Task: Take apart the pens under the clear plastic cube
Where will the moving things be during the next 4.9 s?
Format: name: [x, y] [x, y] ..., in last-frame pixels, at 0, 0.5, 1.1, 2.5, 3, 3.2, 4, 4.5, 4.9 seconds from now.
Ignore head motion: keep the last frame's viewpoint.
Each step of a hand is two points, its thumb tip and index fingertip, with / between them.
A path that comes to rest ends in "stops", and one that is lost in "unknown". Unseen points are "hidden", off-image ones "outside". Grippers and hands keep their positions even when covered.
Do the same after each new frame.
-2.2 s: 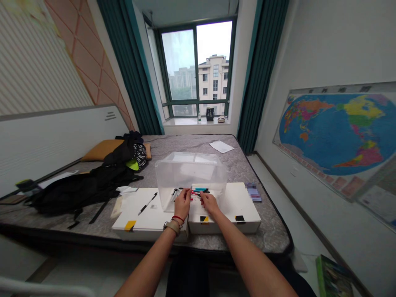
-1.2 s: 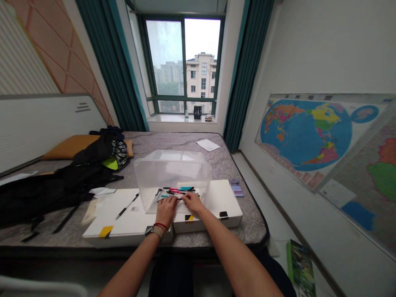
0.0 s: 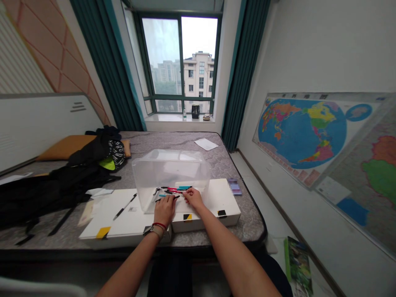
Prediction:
left hand: [176, 200]/[175, 198] [176, 202]/[180, 199] [173, 203]/[180, 199] [177, 204]/[184, 197] [176, 203]/[181, 199] [176, 202]/[180, 197] [174, 199]/[174, 200] [175, 200]/[175, 201] [177, 200]/[177, 199]
right hand: [183, 192]/[186, 194] [184, 192]/[186, 188] [182, 194]/[181, 200] [182, 197]/[178, 196] [183, 194]/[183, 199] [182, 192]/[182, 201] stops

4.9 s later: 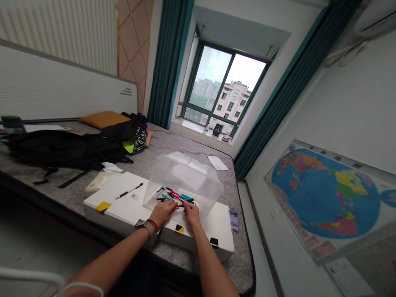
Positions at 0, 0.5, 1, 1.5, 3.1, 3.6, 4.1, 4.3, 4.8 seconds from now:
red pen: [181, 206] [181, 206] [180, 205] [181, 207] [168, 197] [152, 198] [173, 195] [177, 198] [176, 204]
left hand: [177, 207]/[178, 206] [178, 208]/[177, 208] [178, 207]/[176, 208] [178, 208]/[177, 208] [175, 221]/[175, 225] [181, 203]/[184, 195] [175, 212]/[175, 210] [171, 208]/[170, 204] [170, 208]/[175, 206]
right hand: [185, 200]/[184, 212] [186, 200]/[184, 211] [184, 201]/[184, 209] [184, 201]/[184, 209] [176, 190]/[177, 191] [162, 196]/[160, 194] [177, 193]/[177, 191] [187, 196]/[186, 197] [181, 199]/[181, 204]

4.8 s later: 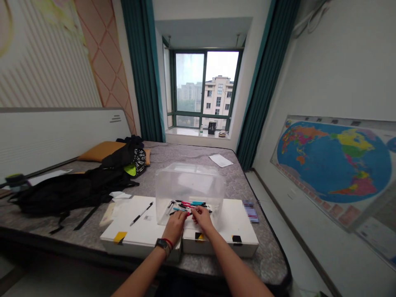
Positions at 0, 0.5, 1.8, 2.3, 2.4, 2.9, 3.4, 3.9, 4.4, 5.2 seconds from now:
right hand: [191, 208]/[193, 213] [195, 210]/[197, 214] [191, 216]/[194, 216] [191, 214]/[193, 218] [190, 216]/[193, 217] [192, 211]/[194, 217] stops

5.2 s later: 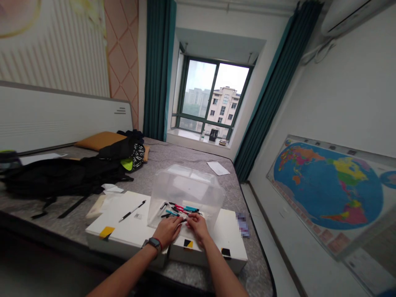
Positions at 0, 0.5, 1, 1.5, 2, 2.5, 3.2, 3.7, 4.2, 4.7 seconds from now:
left hand: [181, 225]/[184, 220] [180, 224]/[181, 223] [180, 224]/[180, 224] stops
right hand: [187, 218]/[189, 217] [189, 217]/[191, 217] [188, 217]/[189, 218] [191, 215]/[192, 216] [190, 215]/[191, 217] [193, 215]/[197, 209] [184, 222]/[183, 223] [190, 216]/[192, 210] [190, 216]/[188, 214] [185, 220]/[184, 221]

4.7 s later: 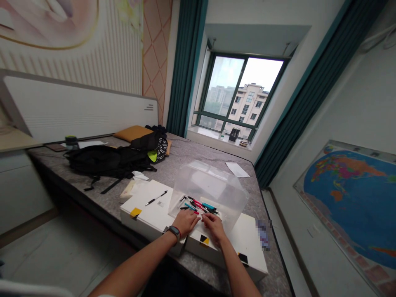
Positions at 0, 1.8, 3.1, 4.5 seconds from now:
red pen: [200, 215] [203, 209] stops
left hand: [200, 217]/[197, 219] [195, 192]/[200, 202] [203, 207]/[203, 205] unknown
right hand: [204, 215]/[202, 215] [208, 211]/[204, 212] [217, 211]/[225, 205] [209, 211]/[207, 213]

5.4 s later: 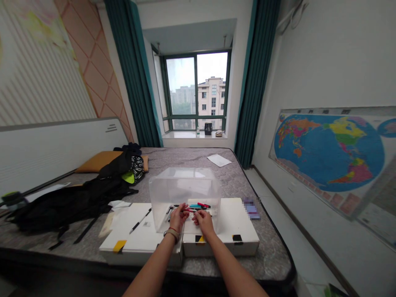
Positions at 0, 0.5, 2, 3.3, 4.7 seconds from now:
red pen: [189, 210] [190, 212] [178, 220] hidden hidden
black pen: [140, 220] [140, 220] [145, 216] [189, 220] [190, 219]
left hand: [183, 204]/[185, 204] [189, 207]/[190, 216] [144, 218]/[143, 216] [185, 222]/[188, 219] [184, 221]/[186, 217]

